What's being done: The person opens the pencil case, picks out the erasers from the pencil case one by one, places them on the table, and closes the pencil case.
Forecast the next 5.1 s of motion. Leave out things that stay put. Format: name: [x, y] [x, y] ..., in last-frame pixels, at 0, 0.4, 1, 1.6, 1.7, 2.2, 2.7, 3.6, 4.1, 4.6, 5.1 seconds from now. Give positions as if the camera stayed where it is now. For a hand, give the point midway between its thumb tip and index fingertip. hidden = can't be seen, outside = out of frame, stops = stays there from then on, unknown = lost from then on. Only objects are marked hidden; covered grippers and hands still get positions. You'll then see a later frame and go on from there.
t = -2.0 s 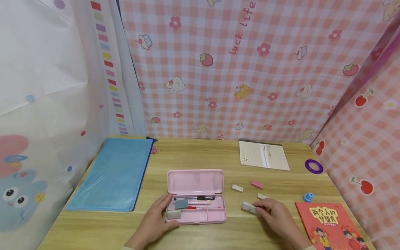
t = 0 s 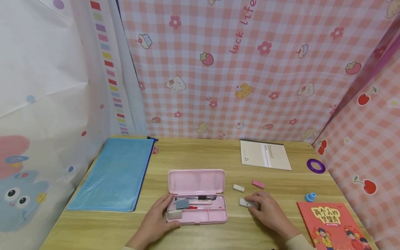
blue eraser: [182, 204] [182, 204] [182, 204] [182, 204] [182, 204] [182, 204] [182, 204] [182, 204] [184, 204] [193, 203] [228, 205]
right hand: [243, 200] [243, 200] [230, 194] [208, 199] [204, 199] [186, 202] [183, 201] [183, 202] [185, 200] [194, 200] [226, 202]

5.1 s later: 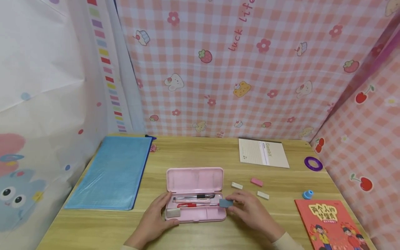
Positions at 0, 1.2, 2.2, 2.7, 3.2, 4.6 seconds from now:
blue eraser: [226, 203] [258, 211] stops
right hand: [225, 201] [255, 208] [254, 207] [248, 203] [224, 199] [178, 207]

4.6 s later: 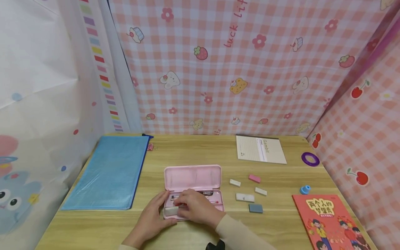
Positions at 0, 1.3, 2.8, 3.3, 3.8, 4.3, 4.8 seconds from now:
gray-white eraser: [171, 211] [171, 212] [234, 184] [240, 173] stops
right hand: [176, 205] [173, 207] [232, 182] [239, 170] [237, 169] stops

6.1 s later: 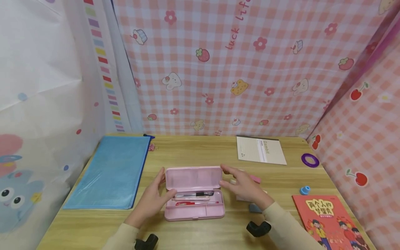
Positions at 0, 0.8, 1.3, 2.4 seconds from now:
pink pencil case: [194, 194] [195, 203] stops
left hand: [170, 175] [170, 197] [176, 200] [184, 200]
right hand: [219, 172] [219, 192] [212, 200] [205, 199]

